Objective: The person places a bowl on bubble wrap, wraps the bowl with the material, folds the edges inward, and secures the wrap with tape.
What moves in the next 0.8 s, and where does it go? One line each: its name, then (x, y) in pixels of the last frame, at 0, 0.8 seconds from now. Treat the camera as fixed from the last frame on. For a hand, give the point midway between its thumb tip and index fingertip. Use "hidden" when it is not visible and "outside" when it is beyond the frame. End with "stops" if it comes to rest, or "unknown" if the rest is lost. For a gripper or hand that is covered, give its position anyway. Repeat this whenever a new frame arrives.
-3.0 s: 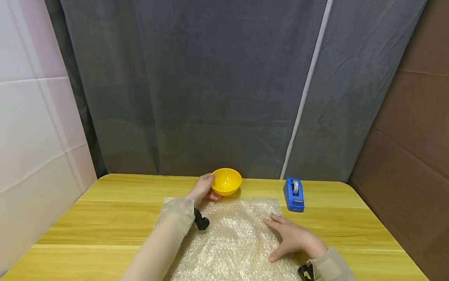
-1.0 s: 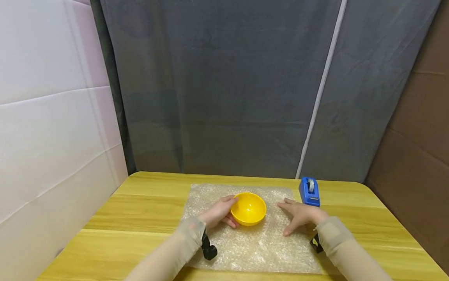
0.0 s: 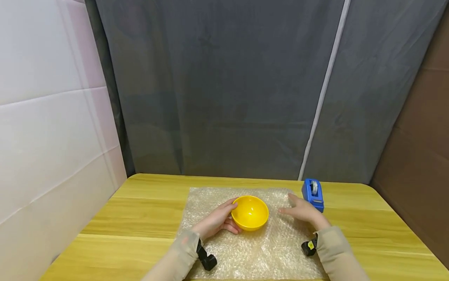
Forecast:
right hand: (273, 201) (279, 188)

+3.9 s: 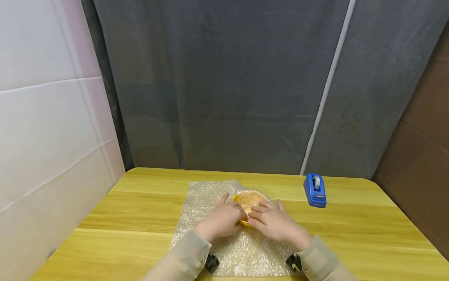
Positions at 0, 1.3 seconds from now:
right hand: (238, 215) (276, 217)

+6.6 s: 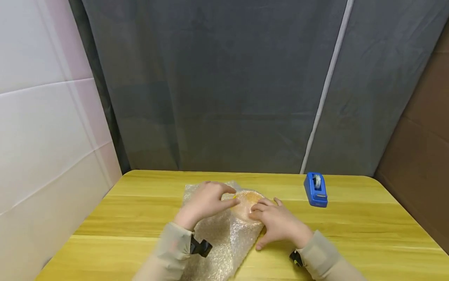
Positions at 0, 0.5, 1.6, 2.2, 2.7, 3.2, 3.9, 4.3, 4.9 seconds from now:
clear bubble wrap sheet: (227, 229) (224, 230) (224, 231) (226, 229) (231, 231) (232, 230) (236, 233) stops
left hand: (229, 196) (191, 181) (195, 186) (210, 186) (228, 198) (235, 201) (234, 214) (235, 217) (239, 217)
right hand: (242, 230) (241, 231) (241, 232) (241, 231) (241, 230) (244, 228) (250, 215) (241, 220) (240, 227)

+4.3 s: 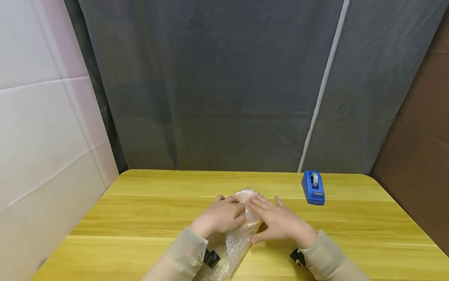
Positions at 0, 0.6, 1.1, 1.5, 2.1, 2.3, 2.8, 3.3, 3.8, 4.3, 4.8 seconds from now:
clear bubble wrap sheet: (232, 233) (232, 234) (232, 235) (234, 234) (223, 235) (223, 234) (225, 233) (227, 233) (231, 232) (235, 229) (239, 224)
left hand: (233, 216) (236, 216) (235, 223) (234, 222) (185, 208) (183, 217) (200, 219) (205, 219) (215, 220) (227, 223) (228, 220)
right hand: (239, 218) (238, 226) (235, 230) (236, 233) (236, 233) (235, 233) (236, 232) (238, 230) (235, 229) (234, 227) (238, 229)

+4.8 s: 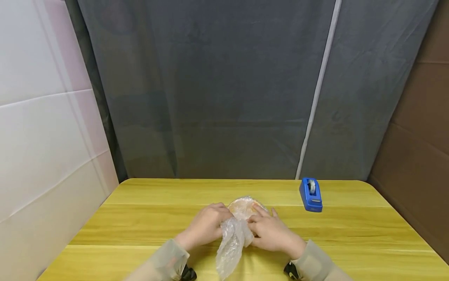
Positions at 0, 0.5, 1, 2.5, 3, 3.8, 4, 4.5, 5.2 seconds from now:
clear bubble wrap sheet: (237, 230) (238, 228) (243, 220) (247, 213) (248, 214) (248, 211) (248, 211) (246, 212) (245, 213)
left hand: (226, 226) (226, 227) (229, 222) (229, 205) (229, 215) (241, 219) (240, 220) (235, 232) (236, 232)
right hand: (236, 235) (241, 223) (246, 217) (245, 206) (244, 210) (245, 207) (245, 205) (246, 202) (235, 226)

